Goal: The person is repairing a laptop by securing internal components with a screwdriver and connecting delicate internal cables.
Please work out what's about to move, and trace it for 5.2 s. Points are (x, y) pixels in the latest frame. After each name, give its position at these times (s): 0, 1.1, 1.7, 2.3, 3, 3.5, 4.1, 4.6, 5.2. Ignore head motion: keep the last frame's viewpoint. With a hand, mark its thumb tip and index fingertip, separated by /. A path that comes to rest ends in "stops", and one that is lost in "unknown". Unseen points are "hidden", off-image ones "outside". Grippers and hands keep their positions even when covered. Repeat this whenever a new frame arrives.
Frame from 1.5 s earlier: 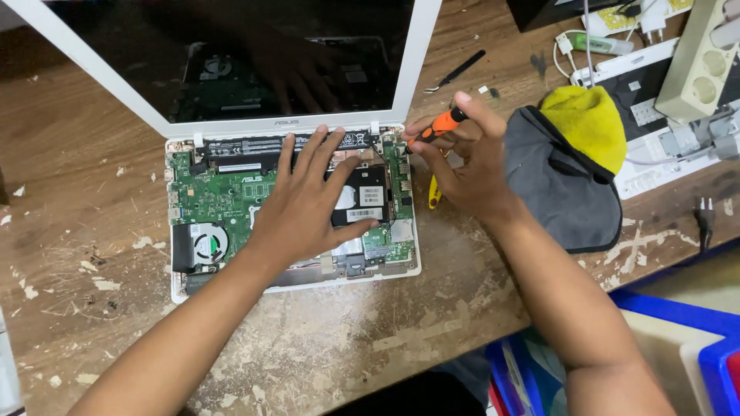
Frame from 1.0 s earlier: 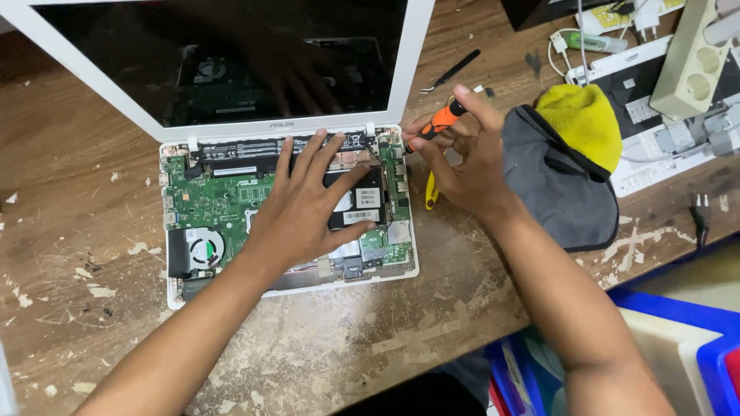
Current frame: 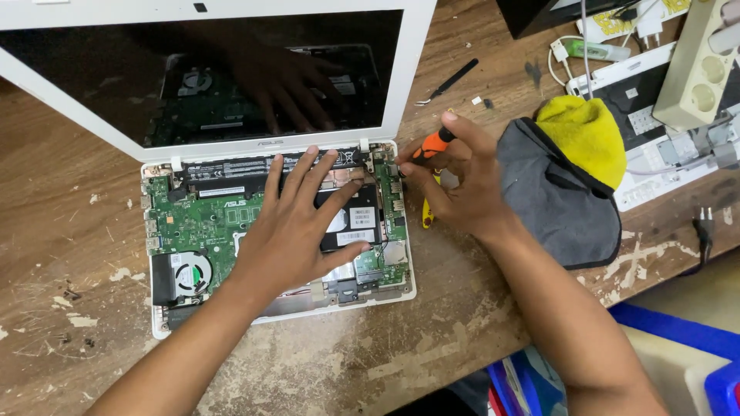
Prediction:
orange and black screwdriver: (430, 146) (415, 155) (422, 166) (338, 250) (145, 321) (115, 326) (104, 325) (94, 345) (123, 321)
left hand: (369, 247)/(360, 180) (370, 248)/(362, 182) (369, 255)/(356, 203) (247, 334)/(225, 329) (79, 361)/(74, 349) (90, 349)/(91, 349) (44, 366)/(47, 363) (55, 366)/(52, 361) (88, 380)/(65, 382)
right hand: (407, 167)/(444, 122) (403, 178)/(420, 139) (400, 186)/(441, 129) (332, 263)/(366, 212) (149, 331)/(150, 299) (120, 331)/(120, 306) (109, 328)/(104, 307) (100, 348)/(92, 327) (114, 326)/(134, 277)

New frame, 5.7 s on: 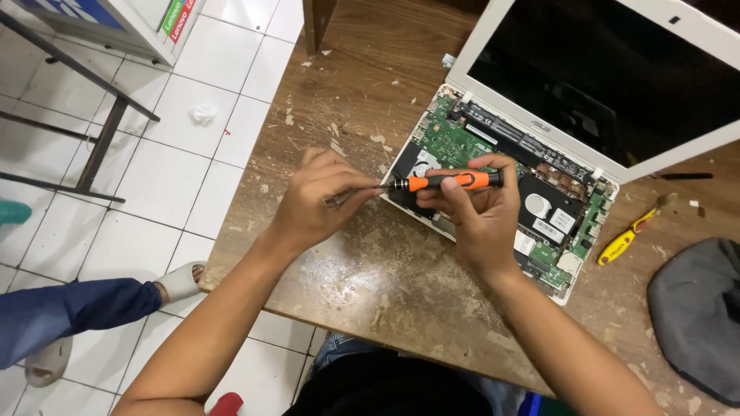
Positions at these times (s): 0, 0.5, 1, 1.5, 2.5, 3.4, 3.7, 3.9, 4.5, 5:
orange and black screwdriver: (446, 181) (531, 221) (627, 260) (672, 259) (658, 225) (651, 197) (653, 181) (657, 185) (647, 187) (657, 191)
left hand: (378, 192)/(379, 187) (449, 204)/(449, 203) (544, 250)/(541, 251) (557, 299)/(590, 246) (564, 299)/(581, 256) (571, 277)/(590, 232) (568, 263)/(586, 219) (567, 260)/(591, 216) (564, 258)/(582, 220) (555, 265)/(579, 227)
right hand: (449, 181)/(475, 164) (526, 222)/(559, 216) (612, 263)/(676, 247) (655, 257)/outside (627, 225)/(702, 206) (626, 201)/(682, 175) (630, 190)/(685, 158) (636, 197)/(699, 169) (618, 194)/(681, 170) (630, 199)/(690, 170)

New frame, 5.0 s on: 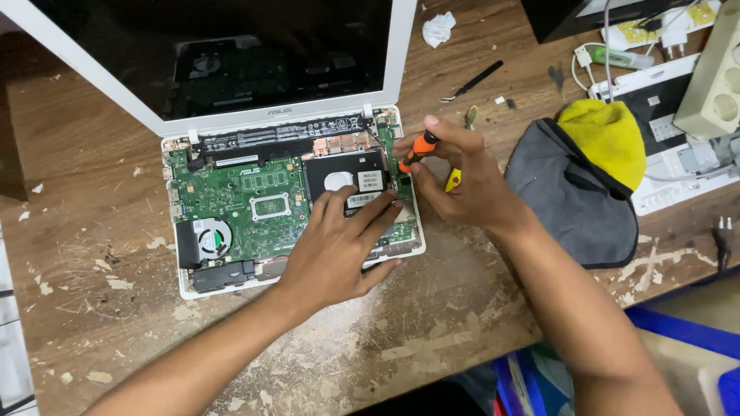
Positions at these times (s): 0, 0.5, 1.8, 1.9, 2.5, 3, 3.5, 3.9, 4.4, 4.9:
right hand: (410, 164)/(426, 117) (407, 167)/(428, 117) (403, 168)/(427, 125) (402, 169)/(426, 125) (406, 171)/(424, 123) (412, 165)/(434, 112) (410, 169)/(433, 122) (405, 166)/(439, 114) (411, 164)/(440, 114) (403, 175)/(418, 133)

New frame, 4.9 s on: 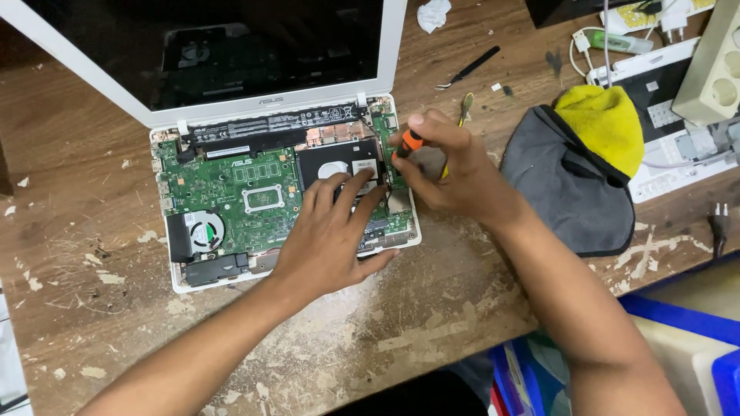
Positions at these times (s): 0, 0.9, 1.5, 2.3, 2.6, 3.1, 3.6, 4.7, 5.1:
orange and black screwdriver: (408, 142) (404, 146) (406, 141) (435, 104) (439, 89) (514, 87) (533, 112) (429, 174) (524, 119)
white ASUS laptop with exposed motherboard: (275, 143) (275, 143) (275, 143) (275, 143) (287, 152) (351, 156) (364, 162) (372, 158) (371, 161)
yellow utility knife: (447, 165) (447, 165) (447, 165) (447, 165) (447, 165) (478, 205) hidden hidden (496, 193)
left hand: (393, 252)/(381, 194) (392, 252)/(382, 195) (392, 253)/(382, 195) (393, 255)/(383, 196) (398, 270)/(395, 210) (442, 283)/(444, 230) (304, 192)/(290, 199) (241, 179)/(254, 182) (362, 260)/(354, 265)
right hand: (397, 164)/(412, 121) (393, 168)/(406, 130) (397, 161)/(411, 110) (425, 122)/(460, 50) (405, 92)/(410, 59) (487, 73)/(493, 95) (517, 106)/(562, 79) (427, 174)/(415, 162) (495, 117)/(523, 128)

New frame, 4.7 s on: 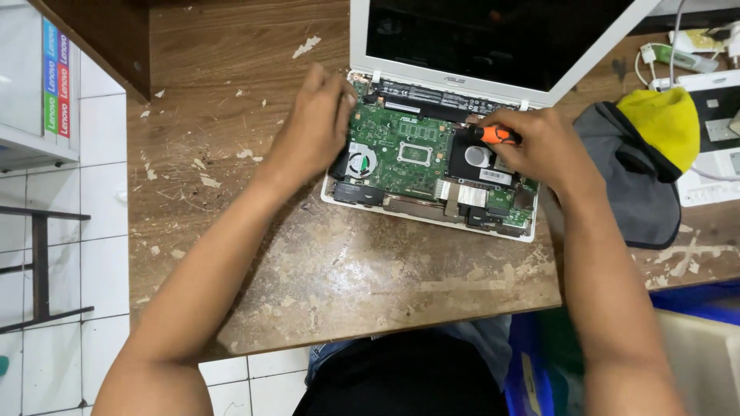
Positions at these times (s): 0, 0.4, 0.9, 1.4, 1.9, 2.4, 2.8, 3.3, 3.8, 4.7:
orange and black screwdriver: (497, 135) (590, 101) (555, 89) (483, 69) (486, 89) (493, 129) (506, 104) stops
white ASUS laptop with exposed motherboard: (449, 116) (449, 115) (435, 108) (375, 96) stops
small Wi-Fi card with white label: hidden hidden hidden hidden hidden (396, 152) (451, 139) (452, 149) (452, 152) (457, 144)
left hand: (342, 108)/(352, 113) (425, 200)/(416, 205) (416, 219)/(405, 201) (373, 206)/(361, 192) (374, 200)/(367, 172) (388, 163)/(405, 131) (443, 149)/(438, 107) (430, 234)/(420, 194) (363, 170)/(358, 154) (434, 284)/(405, 251)
right hand: (492, 139)/(484, 127) (562, 99)/(587, 112) (555, 93)/(559, 87) (488, 74)/(480, 47) (476, 98)/(479, 98) (475, 112)/(484, 101) (449, 144)/(443, 136) (457, 151)/(451, 142) (460, 156)/(454, 146) (464, 150)/(442, 126)

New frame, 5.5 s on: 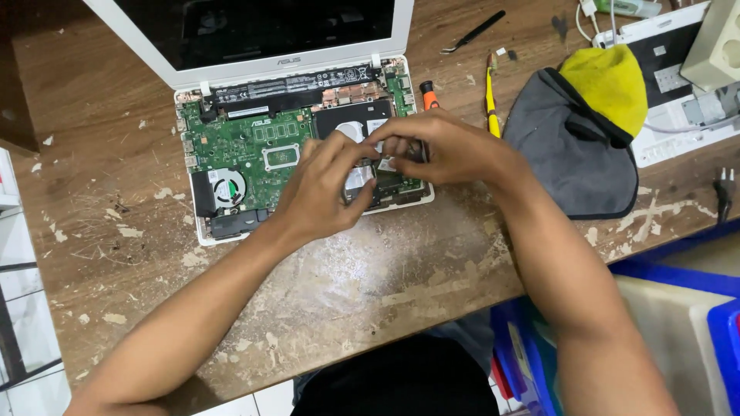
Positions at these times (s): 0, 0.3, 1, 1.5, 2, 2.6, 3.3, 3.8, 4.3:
left hand: (371, 181)/(376, 155) (374, 188)/(382, 164) (380, 197)/(375, 170) (389, 205)/(377, 165) (388, 205)/(378, 167) (388, 204)/(378, 168) (387, 205)/(374, 170) (386, 196)/(372, 174) (378, 171)/(371, 171)
right hand: (396, 168)/(370, 152) (393, 168)/(384, 162) (391, 168)/(386, 167) (394, 164)/(388, 161) (395, 164)/(388, 164) (400, 162)/(390, 163) (405, 156)/(402, 154) (399, 150)/(392, 147) (417, 135)/(409, 134)

